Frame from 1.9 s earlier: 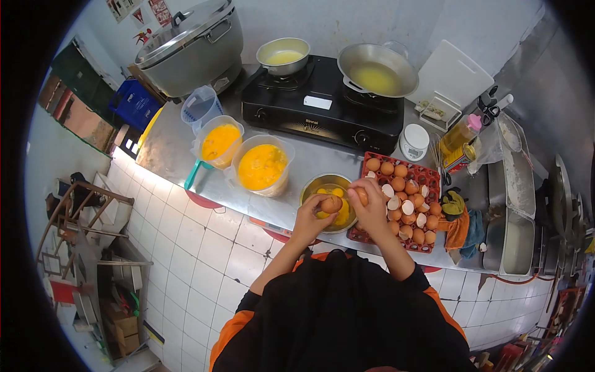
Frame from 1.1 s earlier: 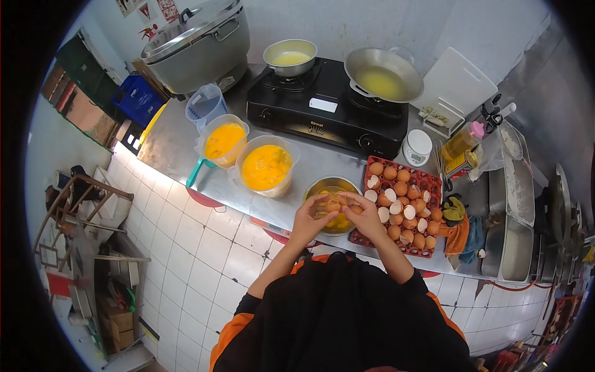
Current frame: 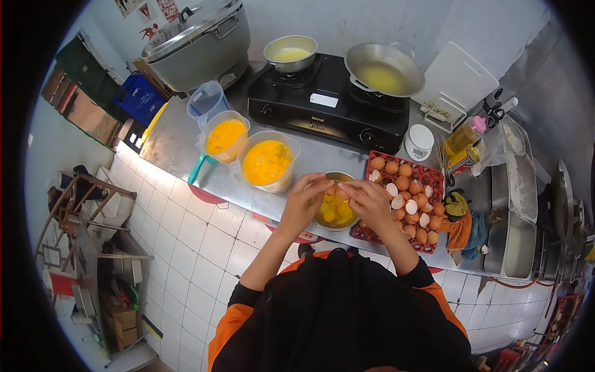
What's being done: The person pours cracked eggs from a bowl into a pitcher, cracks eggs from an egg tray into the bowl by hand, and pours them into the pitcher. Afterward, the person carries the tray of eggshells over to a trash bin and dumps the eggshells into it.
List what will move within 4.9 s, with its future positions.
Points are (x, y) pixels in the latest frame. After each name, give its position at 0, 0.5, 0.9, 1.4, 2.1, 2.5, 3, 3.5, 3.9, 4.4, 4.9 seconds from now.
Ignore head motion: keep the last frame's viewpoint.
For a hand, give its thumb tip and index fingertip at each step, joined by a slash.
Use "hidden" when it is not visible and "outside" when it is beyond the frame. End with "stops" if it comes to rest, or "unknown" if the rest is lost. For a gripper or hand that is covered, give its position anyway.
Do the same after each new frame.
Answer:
brown egg: (336, 191) (353, 188) (430, 192) (431, 197) stops
brown egg: (368, 202) (380, 200) (430, 220) (438, 231) (416, 217) (345, 209) (352, 194) (350, 206) (349, 204) (372, 199) (397, 193)
brown egg: (377, 163) (377, 163) (377, 163) (380, 162) (374, 170) (331, 203) (329, 201) (336, 200) (333, 198) (334, 187) (366, 178)
left hand: (321, 197)/(333, 183) (348, 197)/(348, 177) (393, 184)/(397, 170) (380, 168)/(380, 158) (375, 177)/(374, 163) (334, 212)/(332, 193) (332, 212)/(329, 192) (333, 208)/(332, 192) (331, 205)/(331, 191) (322, 199)/(333, 191) (363, 184)/(363, 170)
right hand: (352, 197)/(341, 185) (368, 196)/(369, 179) (430, 208)/(435, 196) (449, 220)/(447, 211) (409, 218)/(420, 204) (336, 215)/(344, 191) (341, 199)/(344, 179) (336, 206)/(334, 187) (336, 206)/(333, 187) (349, 199)/(338, 183) (384, 188)/(391, 164)

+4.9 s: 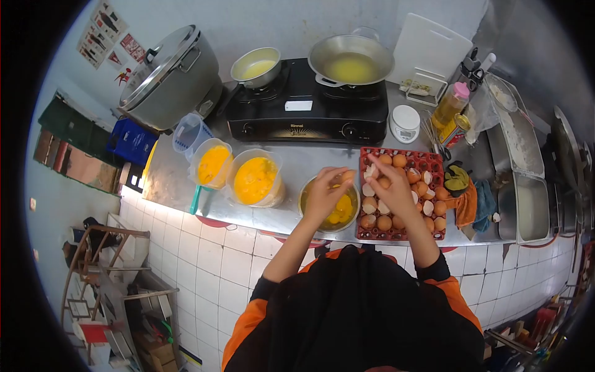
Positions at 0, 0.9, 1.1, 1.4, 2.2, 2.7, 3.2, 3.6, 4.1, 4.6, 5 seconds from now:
brown egg: (384, 183) (444, 211) (441, 208) (426, 195) (328, 199) (336, 196) (325, 204) (321, 204) (318, 196) (416, 160) (421, 165)
brown egg: (400, 161) (390, 155) (388, 154) (384, 152) (318, 205) (310, 209) (311, 212) (310, 213) (300, 207) (313, 211) (317, 208)
left hand: (348, 182)/(346, 168) (407, 172)/(400, 157) (409, 168)/(401, 157) (386, 156)/(387, 140) (325, 214)/(317, 194) (324, 208)/(317, 193) (326, 214)/(321, 198) (323, 211)/(317, 197) (313, 207)/(311, 191) (321, 214)/(317, 199) (326, 216)/(318, 197)
right hand: (369, 181)/(371, 156) (450, 196)/(448, 186) (450, 195)/(446, 184) (422, 195)/(430, 183) (322, 204)/(321, 182) (331, 206)/(329, 186) (331, 212)/(321, 194) (331, 212)/(317, 195) (330, 209)/(311, 197) (411, 167)/(416, 155) (382, 164)/(387, 153)

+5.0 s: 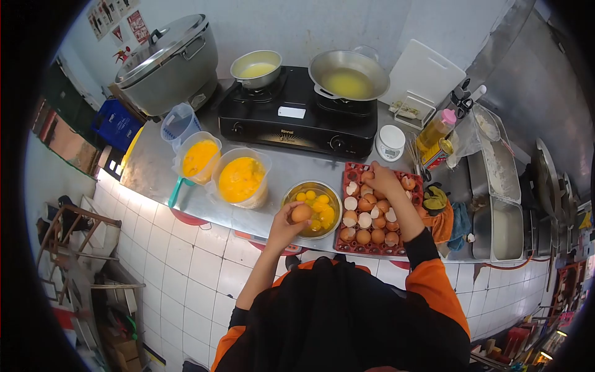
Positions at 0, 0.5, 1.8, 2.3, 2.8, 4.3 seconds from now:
brown egg: (300, 214) (298, 212) (296, 218) (295, 216) (294, 217) (289, 211)
brown egg: (368, 176) (368, 163) (311, 208) (313, 207) (310, 209) (306, 203)
right hand: (366, 178)/(372, 169) (369, 166)/(368, 152) (316, 218)/(309, 200) (315, 216)/(309, 199) (313, 218)/(305, 200) (310, 214)/(298, 195)

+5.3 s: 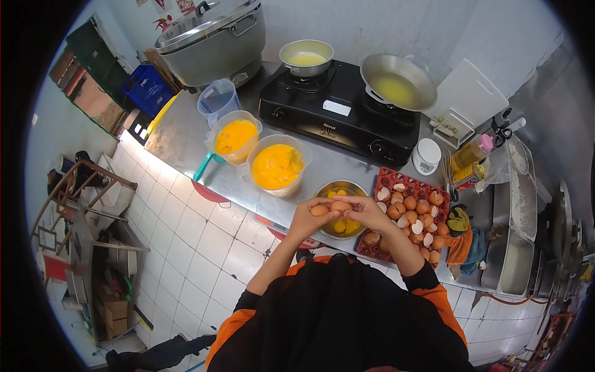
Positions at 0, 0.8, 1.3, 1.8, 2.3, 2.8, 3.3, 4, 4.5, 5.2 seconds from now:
brown egg: (320, 210) (322, 213) (318, 212) (321, 214) (320, 214) (318, 210) hidden hidden (385, 205) (432, 264)
brown egg: (340, 206) (339, 205) (337, 207) (337, 208) (337, 208) (339, 205) (344, 195) (350, 188) (416, 204) hidden
left hand: (337, 215)/(333, 204) (338, 217)/(334, 202) (333, 212)/(332, 202) (333, 215)/(327, 203) (331, 214)/(327, 202) (330, 208)/(331, 199) (333, 197)/(339, 188) (339, 188)/(346, 172) (401, 205)/(399, 197) (417, 241)/(414, 238)
right hand: (343, 215)/(333, 196) (343, 207)/(335, 196) (339, 206)/(333, 195) (340, 211)/(333, 201) (343, 211)/(333, 200) (349, 211)/(338, 202) (358, 203)/(345, 194) (360, 199)/(351, 182) (423, 206)/(422, 192) (433, 265)/(438, 255)

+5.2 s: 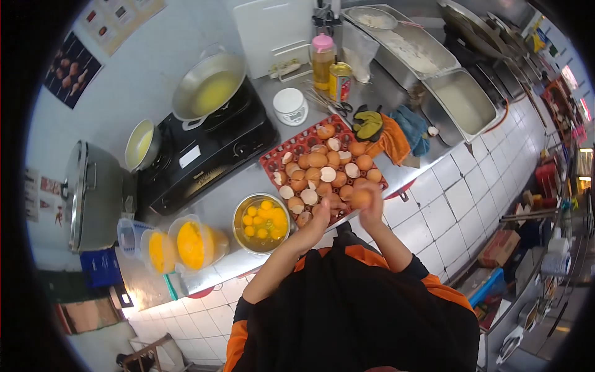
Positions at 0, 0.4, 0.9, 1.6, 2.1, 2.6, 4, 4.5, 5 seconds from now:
stainless steel bowl: (261, 223) (261, 223) (261, 223) (261, 223) (261, 223) (261, 223) (261, 224) (247, 222) (200, 216)
brown egg: (361, 198) (385, 203) (389, 204) (248, 220) (245, 230) (242, 229) hidden hidden hidden
left hand: (322, 198)/(329, 188) (269, 198)/(268, 183) (242, 213)/(246, 201) (252, 236)/(238, 218) (252, 237)/(240, 225) (246, 234)/(236, 220) (254, 254)/(244, 245) (239, 260)/(231, 252) (205, 264)/(196, 256)
right hand: (361, 199)/(361, 184) (393, 194)/(383, 197) (398, 197)/(389, 199) (253, 229)/(242, 214) (252, 239)/(230, 231) (258, 226)/(232, 229) (265, 201)/(251, 193) (239, 196)/(227, 192) (179, 194)/(168, 198)

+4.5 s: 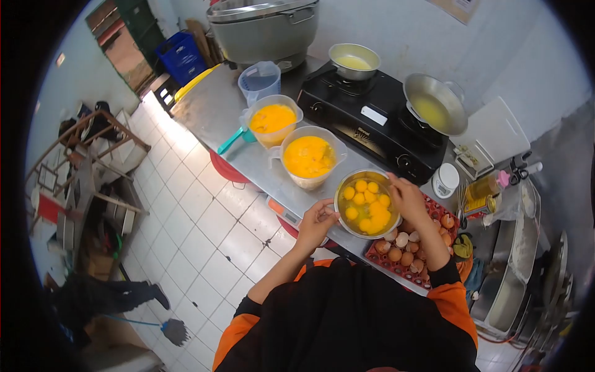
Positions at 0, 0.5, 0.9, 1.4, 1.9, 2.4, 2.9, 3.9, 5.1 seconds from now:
stainless steel bowl: (368, 204) (368, 162) (360, 149) (360, 146) (358, 145) (353, 136) (315, 99) (282, 89) (470, 160)
left hand: (338, 215)/(337, 202) (337, 190)/(330, 174) (331, 182)/(326, 171) (329, 176)/(326, 168) (326, 175)/(322, 165) (322, 165)/(314, 145) (288, 131)/(284, 123) (274, 127)/(275, 122) (314, 214)/(319, 207)
right hand: (393, 188)/(388, 175) (380, 135)/(367, 123) (365, 122)/(351, 116) (365, 117)/(352, 113) (364, 117)/(351, 111) (358, 114)/(351, 103) (317, 76)/(308, 75) (255, 62)/(258, 61) (467, 191)/(477, 180)

